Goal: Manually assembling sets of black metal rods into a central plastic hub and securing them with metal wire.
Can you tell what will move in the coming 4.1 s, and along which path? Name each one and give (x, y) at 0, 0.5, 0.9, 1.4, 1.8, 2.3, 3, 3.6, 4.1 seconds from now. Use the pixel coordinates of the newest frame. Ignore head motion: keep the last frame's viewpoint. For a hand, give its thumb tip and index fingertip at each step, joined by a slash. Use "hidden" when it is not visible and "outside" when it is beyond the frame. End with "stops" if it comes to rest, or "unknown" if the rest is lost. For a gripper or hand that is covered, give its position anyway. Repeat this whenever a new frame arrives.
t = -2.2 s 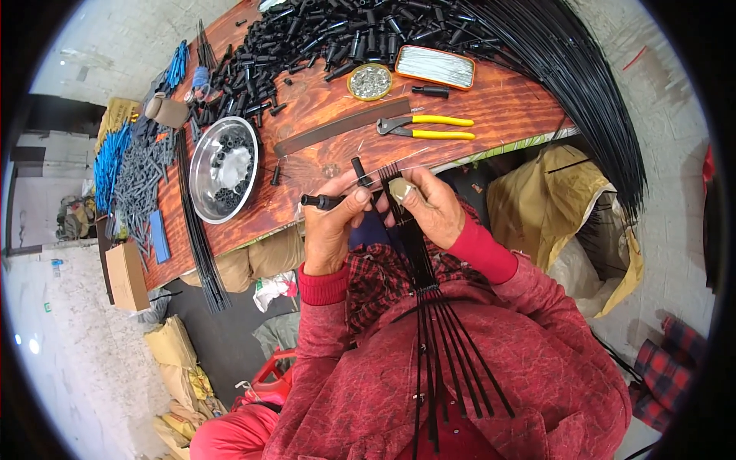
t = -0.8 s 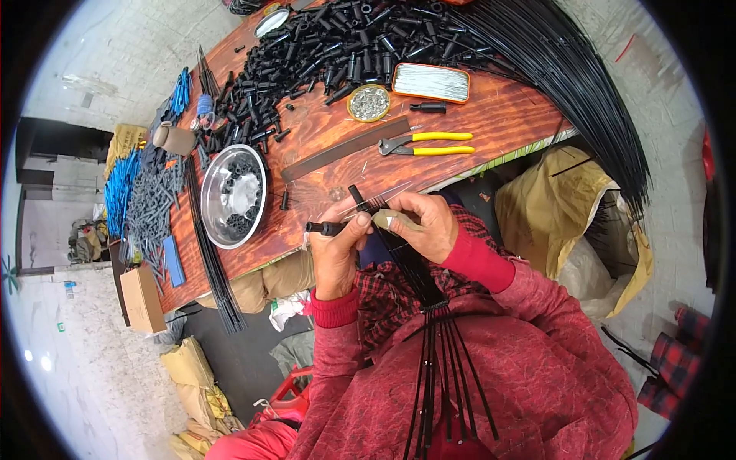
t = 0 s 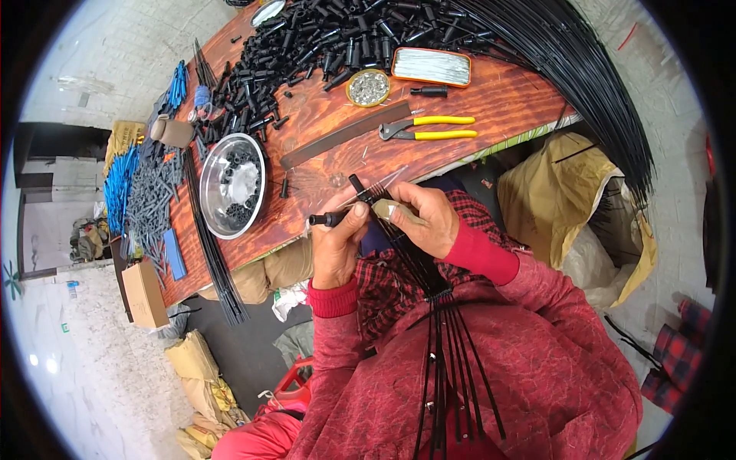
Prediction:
black plastic sleeve cap: (328, 219) (325, 221) (325, 219) (320, 231) (314, 230) (317, 219) (319, 224) (326, 222) (337, 212)
left hand: (364, 206)/(362, 183) (362, 203)/(357, 182) (361, 206)/(358, 185) (354, 215)/(352, 192) (349, 217)/(345, 190) (354, 210)/(349, 185) (354, 215)/(349, 194) (356, 212)/(355, 194) (367, 200)/(369, 180)
right hand: (383, 210)/(391, 207) (381, 214)/(391, 213) (381, 213)/(391, 216) (374, 219)/(381, 223) (371, 221)/(381, 227) (375, 219)/(382, 218) (374, 222)/(387, 225) (377, 213)/(368, 210) (386, 200)/(370, 196)

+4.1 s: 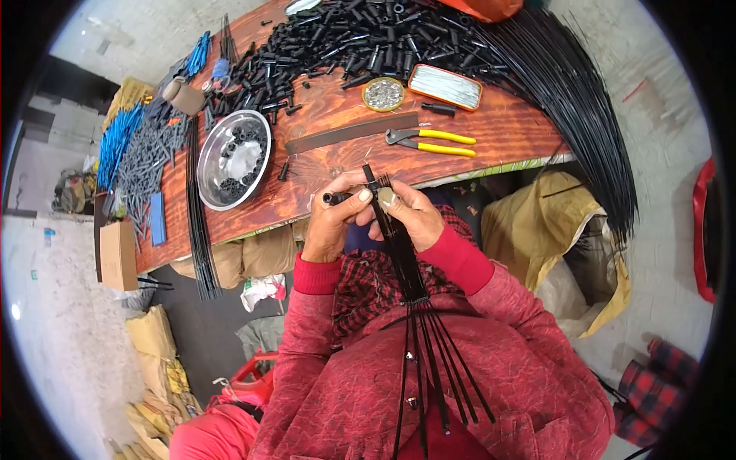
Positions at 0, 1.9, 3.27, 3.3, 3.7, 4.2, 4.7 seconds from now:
black plastic sleeve cap: (336, 199) (314, 187) (335, 165) stops
left hand: (366, 193)/(371, 175) (340, 184)/(348, 177) (333, 169)/(345, 146) (334, 169)/(344, 145) (336, 175)/(345, 146) (336, 176)/(346, 148) (342, 178)/(346, 148)
right hand: (385, 195)/(369, 191) (388, 198)/(371, 195) (370, 201)/(353, 201) stops

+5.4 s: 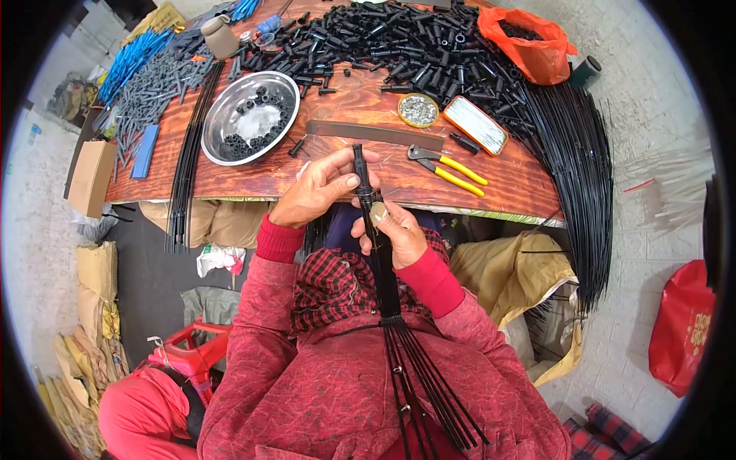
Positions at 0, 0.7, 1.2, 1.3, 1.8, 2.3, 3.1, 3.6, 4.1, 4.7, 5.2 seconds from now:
bundle of black metal rods wired to a hub: (389, 306) (389, 307) (390, 304) (390, 304) (391, 304) (394, 306) (394, 306) (392, 305) (394, 295) (393, 292) (389, 278)
black plastic sleeve cap: (361, 167) (361, 172) (355, 172) (354, 173) (352, 172) (351, 175) (359, 173) (383, 168) (389, 170) (386, 160) (391, 163)
left hand: (364, 177)/(374, 156) (363, 185)/(374, 162) (358, 208)/(366, 160) (359, 212)/(366, 160) (360, 210)/(364, 160) (358, 213)/(362, 161) (365, 214)/(371, 162) (360, 195)/(366, 171) (363, 191)/(363, 184) (385, 353)/(424, 319) (393, 343)/(399, 333)
right hand: (377, 210)/(357, 203) (378, 212)/(357, 205) (376, 212)/(356, 213) (376, 212)/(356, 214) (373, 211)/(356, 211) (374, 213)/(354, 212) (380, 212)/(362, 212) (398, 208)/(378, 200) (396, 205)/(384, 200) (391, 189)/(381, 186) (388, 190)/(381, 186)

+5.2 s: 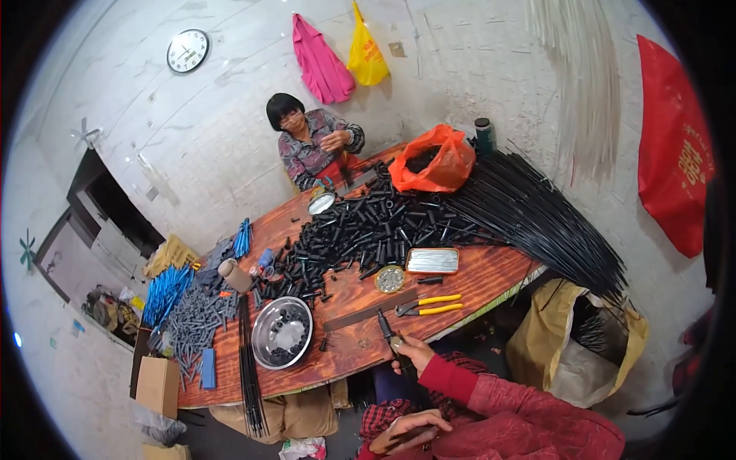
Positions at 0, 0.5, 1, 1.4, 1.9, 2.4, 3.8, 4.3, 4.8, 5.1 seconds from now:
bundle of black metal rods wired to a hub: (416, 397) (366, 361) (352, 360) (351, 370) (351, 372) (355, 372) (357, 376) (361, 367) stops
black plastic sleeve cap: (384, 324) (339, 308) (330, 317) (326, 324) (324, 330) (325, 334) (329, 346) (332, 340) (335, 321) (331, 326)
left hand: (432, 434)/(440, 427) (349, 350)/(349, 347) (336, 338)/(330, 331) (336, 339)/(333, 332) (335, 344)/(329, 338) (335, 346)/(328, 340) (344, 362)/(337, 346) (346, 361)/(344, 338) (340, 337)/(333, 325) (345, 341)/(336, 331)
right hand: (392, 342)/(387, 342) (354, 329)/(348, 322) (347, 340)/(343, 325) (345, 346)/(343, 327) (345, 353)/(342, 333) (354, 353)/(355, 348) (357, 361)/(357, 360) (360, 361)/(360, 358) (354, 348)/(362, 344) (353, 352)/(361, 347)

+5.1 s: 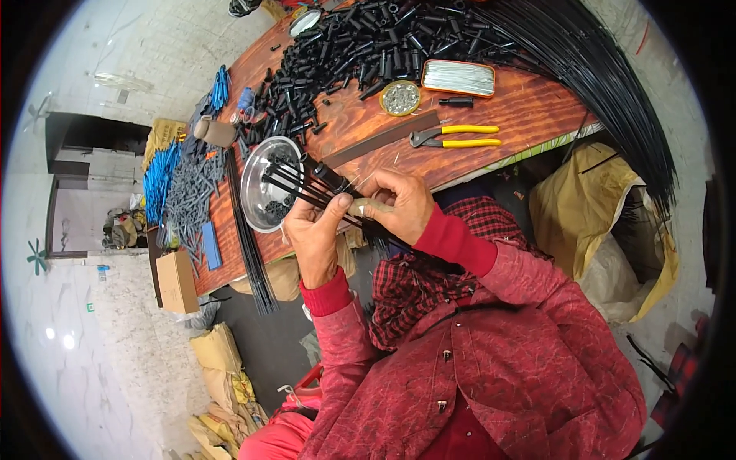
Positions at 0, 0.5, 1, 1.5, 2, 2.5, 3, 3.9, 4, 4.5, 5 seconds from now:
bundle of black metal rods wired to a hub: (367, 228) (371, 230) (370, 231) (368, 238) (367, 246) (371, 246) (351, 211) (376, 194) (377, 201) (381, 213) (368, 219)
black plastic sleeve cap: (325, 175) (327, 177) (325, 179) (324, 190) (320, 200) (325, 192) (294, 180) (333, 158) (341, 164) (340, 171) (342, 173)
left hand: (346, 195)/(334, 180) (343, 199)/(332, 173) (351, 201)/(337, 174) (348, 212)/(338, 183) (351, 218)/(339, 194) (362, 215)/(347, 192) (332, 202)/(322, 171) (357, 180)/(351, 156) (366, 189)/(361, 164) (362, 192)/(359, 168) (363, 198)/(360, 170)
right hand: (359, 208)/(370, 199) (359, 209)/(374, 195) (360, 214)/(376, 196) (356, 219)/(369, 202) (357, 229)/(374, 213) (366, 230)/(382, 210) (415, 273)/(410, 242) (421, 236)/(428, 223) (425, 252)/(433, 234) (428, 266)/(435, 249) (523, 406)/(498, 405)

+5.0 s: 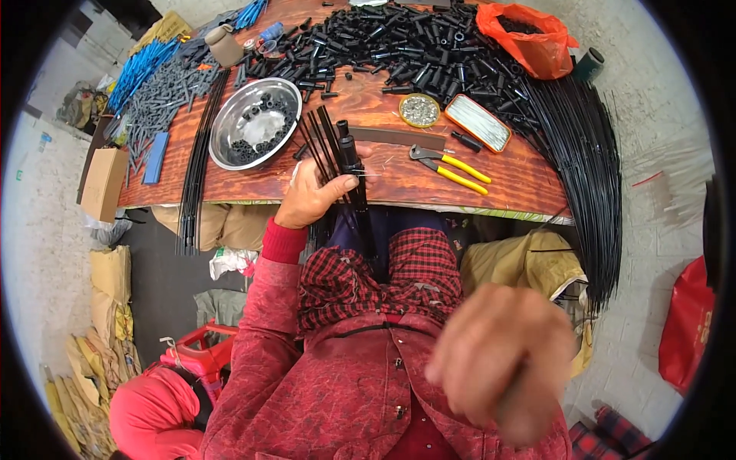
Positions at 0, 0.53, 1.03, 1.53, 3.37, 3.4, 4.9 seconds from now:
bundle of black metal rods wired to a hub: (348, 201) (350, 204) (354, 207) (349, 212) (347, 219) (346, 219) (354, 219)
black plastic sleeve cap: (347, 145) (342, 146) (341, 151) (343, 156) (339, 163) (338, 162) (346, 161)
left hand: (357, 179)/(364, 152) (357, 180)/(362, 151) (356, 186)/(356, 146) (357, 192)/(358, 162) (359, 201)/(356, 166) (359, 200)/(355, 166) (365, 197)/(364, 167)
right hand: (518, 414)/(491, 414) outside (383, 226)/(381, 212) (367, 206)/(376, 198) (372, 221)/(374, 206) (373, 221)/(375, 206) (377, 220)/(383, 207)

